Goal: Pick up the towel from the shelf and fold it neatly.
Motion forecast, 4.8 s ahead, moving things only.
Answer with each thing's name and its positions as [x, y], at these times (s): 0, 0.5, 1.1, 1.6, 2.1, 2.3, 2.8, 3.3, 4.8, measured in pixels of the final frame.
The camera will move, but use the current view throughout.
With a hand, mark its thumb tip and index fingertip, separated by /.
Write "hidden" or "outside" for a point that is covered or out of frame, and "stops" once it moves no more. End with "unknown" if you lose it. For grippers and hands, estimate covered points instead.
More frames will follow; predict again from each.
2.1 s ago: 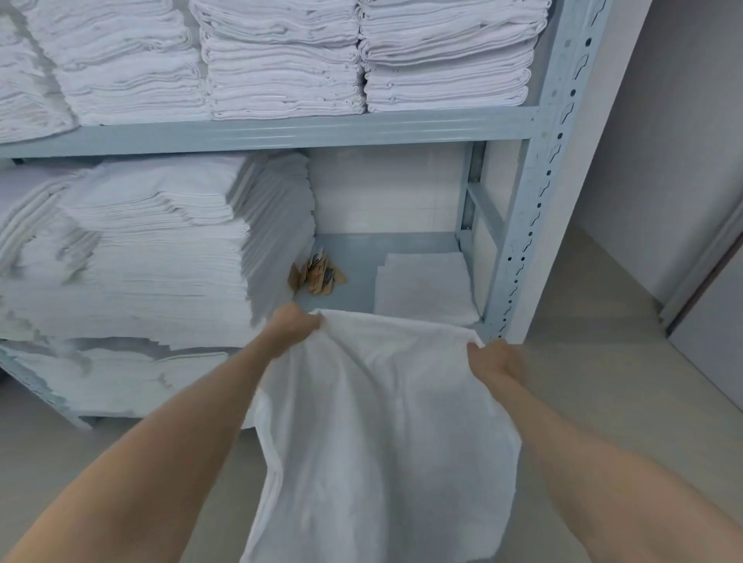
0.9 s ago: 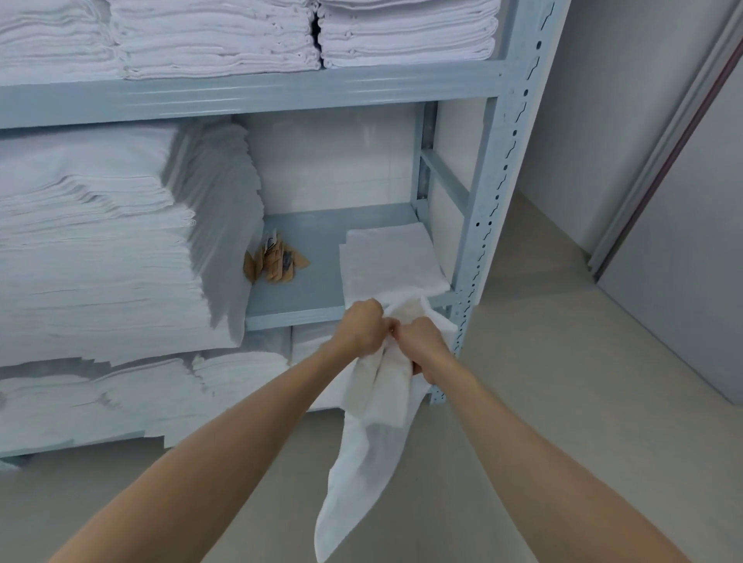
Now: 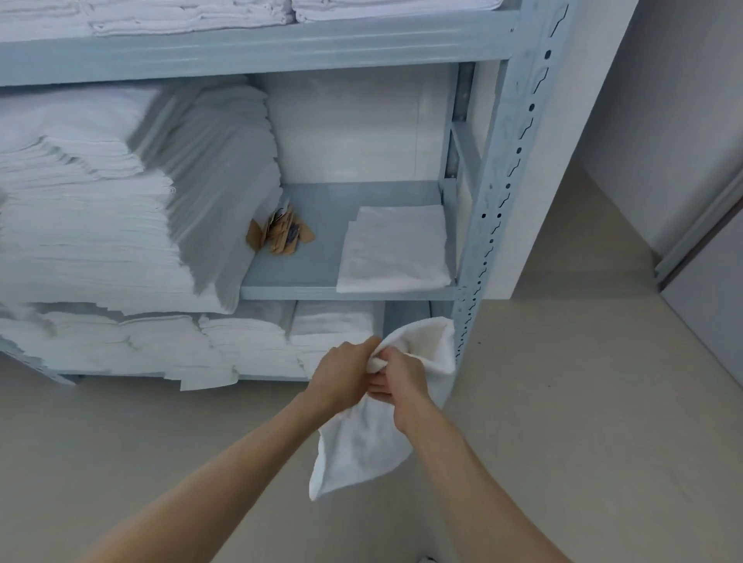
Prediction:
white towel: [374, 418] [386, 420] [349, 422] [316, 396] [335, 362] [333, 365] [282, 359] [303, 323] [307, 392]
left hand: [365, 365]/[372, 357] [385, 367]/[383, 364] [331, 363]/[337, 372] [280, 347]/[305, 359] [287, 307]/[294, 311] [312, 300]/[321, 299] [234, 294]/[225, 267] [268, 328]/[258, 306] [290, 291]/[295, 299]
right hand: [383, 360]/[365, 364] [389, 365]/[375, 375] [403, 357]/[434, 342] [408, 338]/[408, 343] [420, 298]/[412, 302] [324, 325]/[331, 268] [290, 282]/[296, 291] [257, 229]/[271, 236] [384, 348]/[353, 387]

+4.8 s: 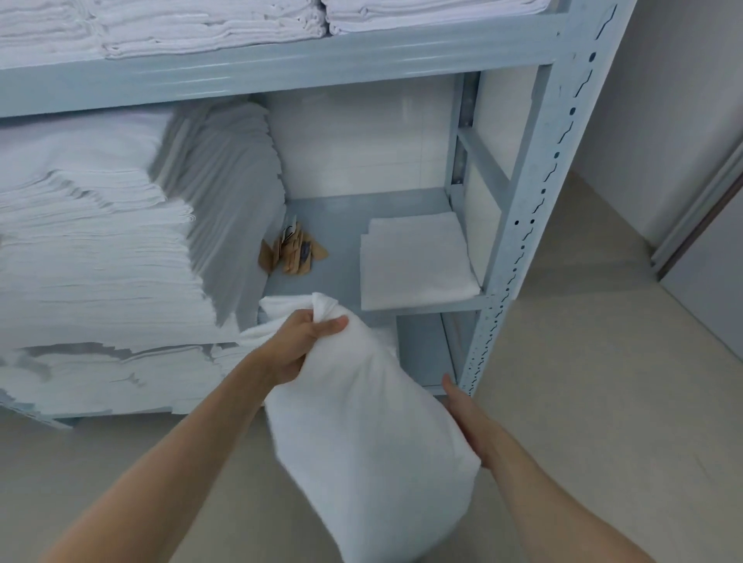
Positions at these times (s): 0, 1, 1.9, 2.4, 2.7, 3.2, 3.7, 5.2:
white towel: [371, 430] [396, 368] [389, 413] [397, 395] [400, 396] [382, 406] [392, 328] [412, 260]
left hand: [348, 322]/[349, 329] [321, 344]/[337, 340] [326, 356]/[303, 355] [355, 401]/[349, 353] [365, 365]/[349, 348] [350, 358]/[331, 352] [351, 270]/[335, 262] [366, 272]/[365, 270]
right hand: [442, 372]/[411, 416] [453, 273]/[452, 264] [435, 343]/[464, 345] [443, 382]/[447, 354] [453, 374]/[465, 345] [448, 359]/[446, 332] [450, 263]/[445, 240] [465, 259]/[476, 257]

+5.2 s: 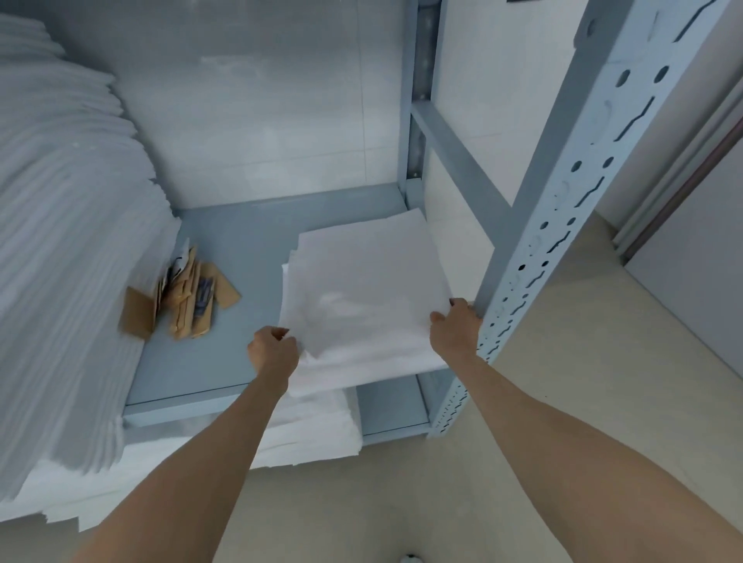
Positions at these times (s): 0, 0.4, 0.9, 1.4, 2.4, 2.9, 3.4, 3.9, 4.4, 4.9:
bunch of brown paper packets: [189, 295] [189, 295] [189, 295] [189, 295] [189, 295] [189, 295] [194, 293] [229, 298] [240, 317] [215, 314]
left hand: [290, 342]/[289, 336] [279, 353]/[274, 333] [354, 322]/[343, 298] [312, 324]/[303, 303] [24, 326]/[73, 335] [114, 294]/[128, 296] [185, 291]/[161, 272] [225, 283]/[208, 266] [210, 289]/[196, 279] [170, 308]/[146, 291]
right hand: [438, 311]/[453, 304] [432, 325]/[431, 285] [393, 307]/[400, 280] [372, 302]/[385, 278] [151, 297]/[175, 304] [171, 287]/[187, 300] [209, 287]/[216, 273] [224, 273]/[212, 265] [249, 268]/[253, 265] [220, 296]/[229, 279]

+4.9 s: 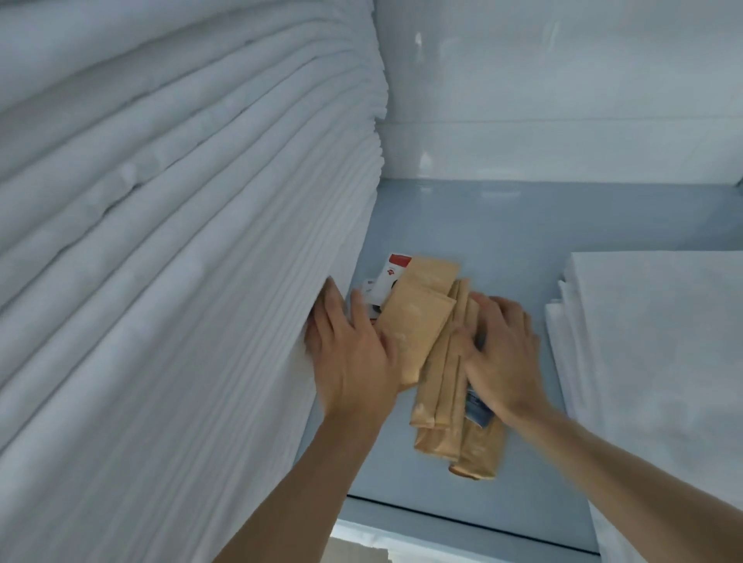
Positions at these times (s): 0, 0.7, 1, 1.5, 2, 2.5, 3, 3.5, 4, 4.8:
white towel: [668, 371] [668, 371] [668, 371] [668, 371] [668, 371] [668, 371] [668, 371] [668, 371] [668, 371] [726, 417]
bunch of brown paper packets: [432, 348] [429, 312] [420, 308] stops
square brown paper packet: [343, 324] [366, 328] stops
silver-blue foil sachet: hidden [477, 334] [476, 341] [536, 315] [539, 331] [424, 391] [410, 397] [415, 391] [422, 406] [422, 406]
silver-blue foil sachet: hidden hidden hidden hidden [487, 363] [346, 429] [358, 417] [361, 404] [355, 410] [355, 410]
left hand: [381, 326]/[348, 287] [436, 352]/[413, 318] [433, 350]/[410, 313] [433, 356]/[409, 321] [433, 357]/[418, 332] [342, 441]/[322, 387] [354, 446]/[349, 436] [356, 436]/[356, 415] [568, 437]/[567, 423] outside/[639, 534]
right hand: [457, 324]/[469, 296] [500, 302]/[498, 283] [466, 365]/[473, 323] [546, 335]/[560, 308] [528, 353]/[526, 333] [432, 398]/[424, 403] [418, 404]/[413, 414] [426, 395]/[435, 416] [659, 389]/[641, 359] outside

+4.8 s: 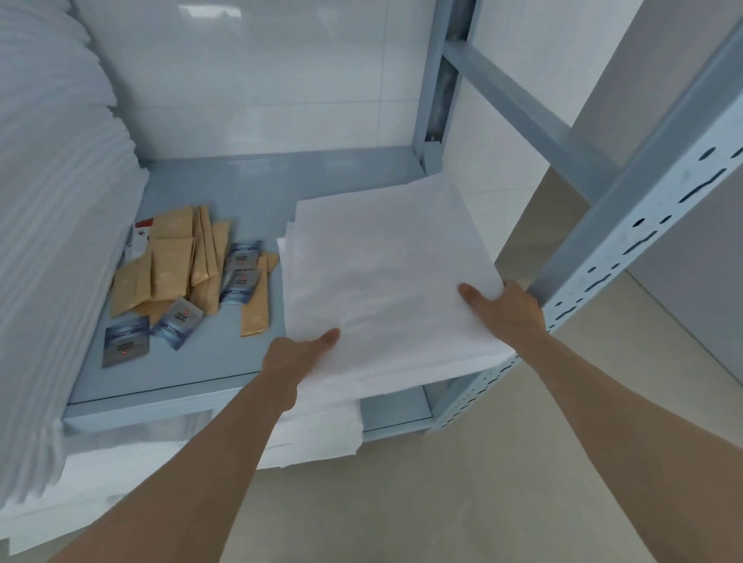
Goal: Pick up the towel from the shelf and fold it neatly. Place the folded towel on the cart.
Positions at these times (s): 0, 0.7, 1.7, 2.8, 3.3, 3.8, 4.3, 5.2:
white towel: [389, 284] [392, 301] [380, 336] outside outside outside outside outside
stack of folded white towels: [401, 377] [396, 414] [373, 534] hidden hidden outside outside outside
left hand: [338, 326]/[305, 347] [331, 298]/[298, 324] [296, 353]/[275, 319] unknown
right hand: [460, 283]/[494, 294] [463, 287]/[466, 310] [499, 326]/[491, 334] unknown

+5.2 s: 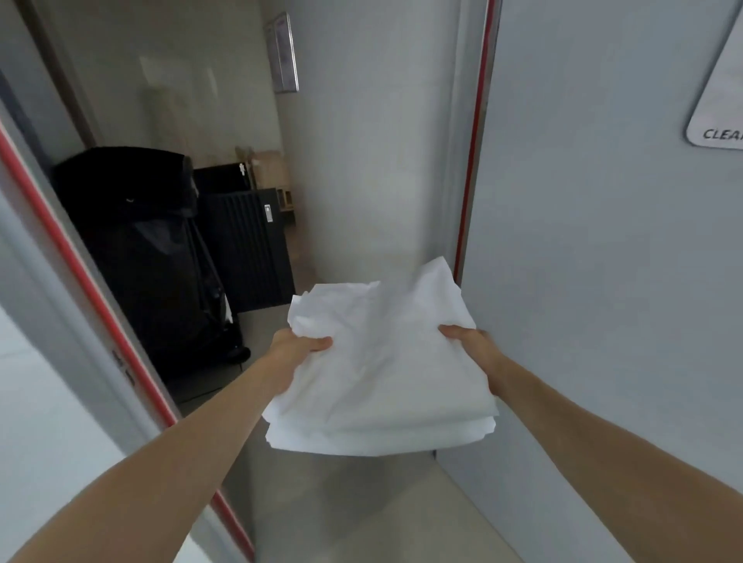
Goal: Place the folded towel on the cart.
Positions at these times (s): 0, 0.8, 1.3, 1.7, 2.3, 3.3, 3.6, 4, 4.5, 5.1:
white towel: [380, 354] [357, 233] [333, 214] [327, 192] [312, 176] [250, 179] [236, 186] [227, 195] [236, 208] [244, 238]
stack of folded white towels: [380, 441] [365, 272] [336, 242] [327, 216] [316, 193] [264, 191] [254, 195] [246, 201] [255, 208] [264, 234]
left hand: [337, 346]/[325, 342] [330, 230]/[324, 227] [311, 209]/[308, 209] [308, 187]/[304, 188] [298, 171]/[295, 171] [240, 177]/[235, 182] [229, 186]/[226, 187] [220, 193]/[215, 201] [232, 206]/[232, 211] [243, 237]/[242, 240]
right hand: [439, 335]/[443, 340] [386, 221]/[389, 228] [356, 204]/[360, 211] [347, 183]/[350, 189] [329, 168]/[331, 174] [259, 171]/[260, 175] [240, 179]/[241, 185] [227, 185]/[228, 191] [228, 201]/[229, 207] [240, 232]/[241, 237]

